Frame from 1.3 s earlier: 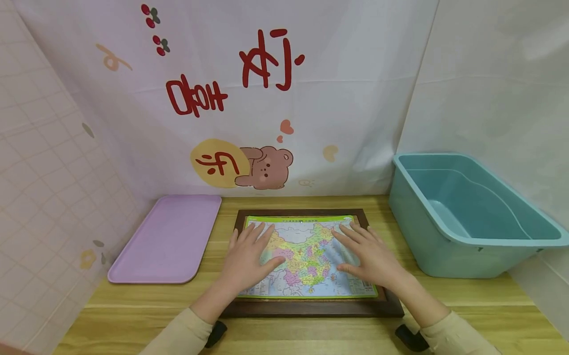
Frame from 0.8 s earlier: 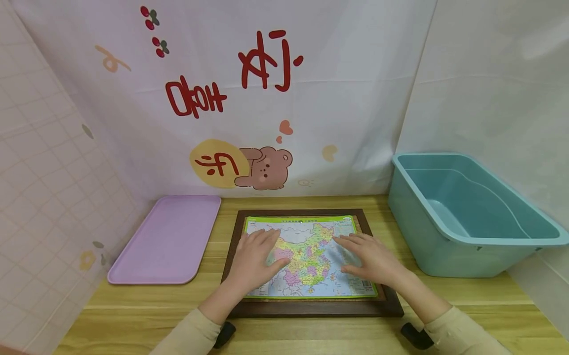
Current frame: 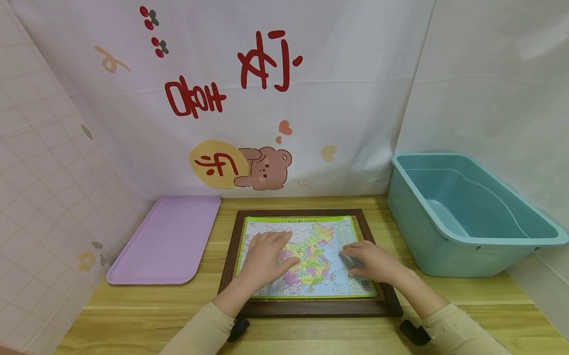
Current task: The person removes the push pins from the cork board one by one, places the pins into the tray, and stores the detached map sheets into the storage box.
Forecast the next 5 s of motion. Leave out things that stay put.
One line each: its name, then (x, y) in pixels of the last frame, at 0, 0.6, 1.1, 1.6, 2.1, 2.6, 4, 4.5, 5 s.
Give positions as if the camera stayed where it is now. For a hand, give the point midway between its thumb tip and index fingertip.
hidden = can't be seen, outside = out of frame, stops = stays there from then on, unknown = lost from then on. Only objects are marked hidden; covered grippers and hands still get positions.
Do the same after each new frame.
left hand: (297, 248) (304, 238) (304, 230) (304, 221) (301, 216) (300, 214) (301, 224) stops

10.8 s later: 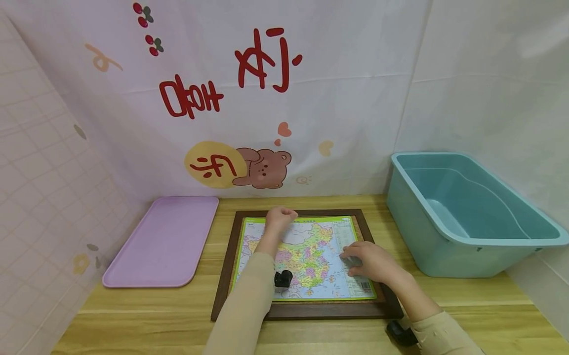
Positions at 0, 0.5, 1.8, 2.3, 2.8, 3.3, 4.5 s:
small dark push pin: hidden hidden hidden hidden (234, 209) (217, 211) (186, 218)
left hand: (297, 216) (291, 209) (263, 208) (246, 209) (230, 209) (212, 213) (181, 221)

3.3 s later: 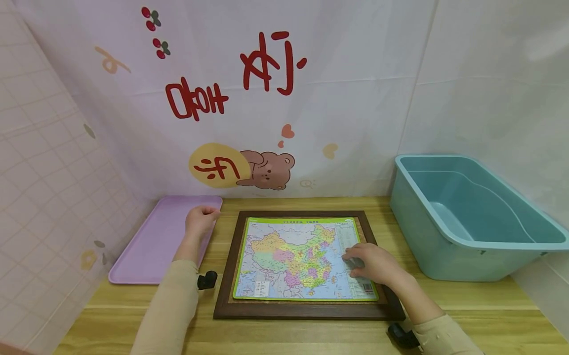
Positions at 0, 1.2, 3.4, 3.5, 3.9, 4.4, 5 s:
small dark push pin: (220, 212) (190, 219) (189, 237) stops
left hand: (216, 214) (185, 222) (183, 238) (182, 237) (187, 231) (198, 234) (208, 238)

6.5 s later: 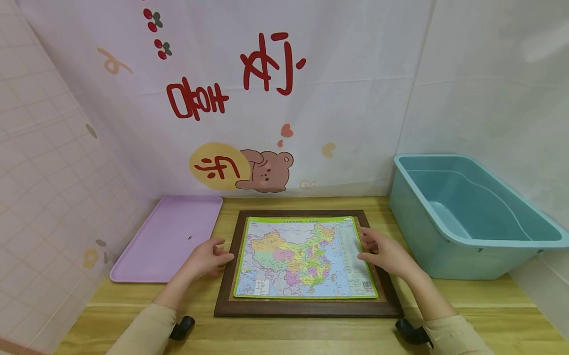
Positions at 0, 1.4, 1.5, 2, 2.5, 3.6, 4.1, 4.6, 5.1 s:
green-bordered map sheet of China: (304, 256) (304, 256) (304, 256) (304, 256) (304, 256) (304, 256) (305, 254) (307, 251) (312, 247)
right hand: (361, 243) (362, 236) (361, 236) (359, 236) (362, 232) (359, 238) (358, 244) (361, 239) (369, 234)

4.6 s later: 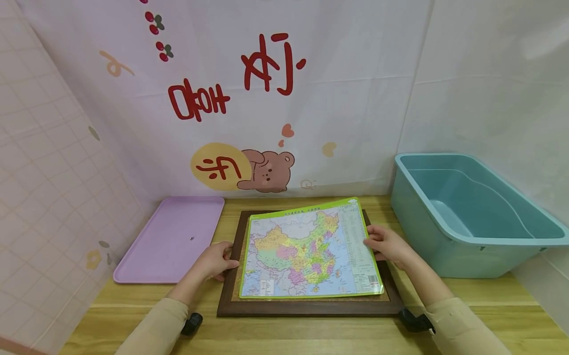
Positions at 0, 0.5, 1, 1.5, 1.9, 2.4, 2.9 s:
green-bordered map sheet of China: (309, 250) (314, 247) (318, 239) (322, 227) (328, 213) (343, 199) (372, 181)
right hand: (363, 238) (371, 234) (377, 220) (386, 206) (395, 196) (412, 183) (452, 168)

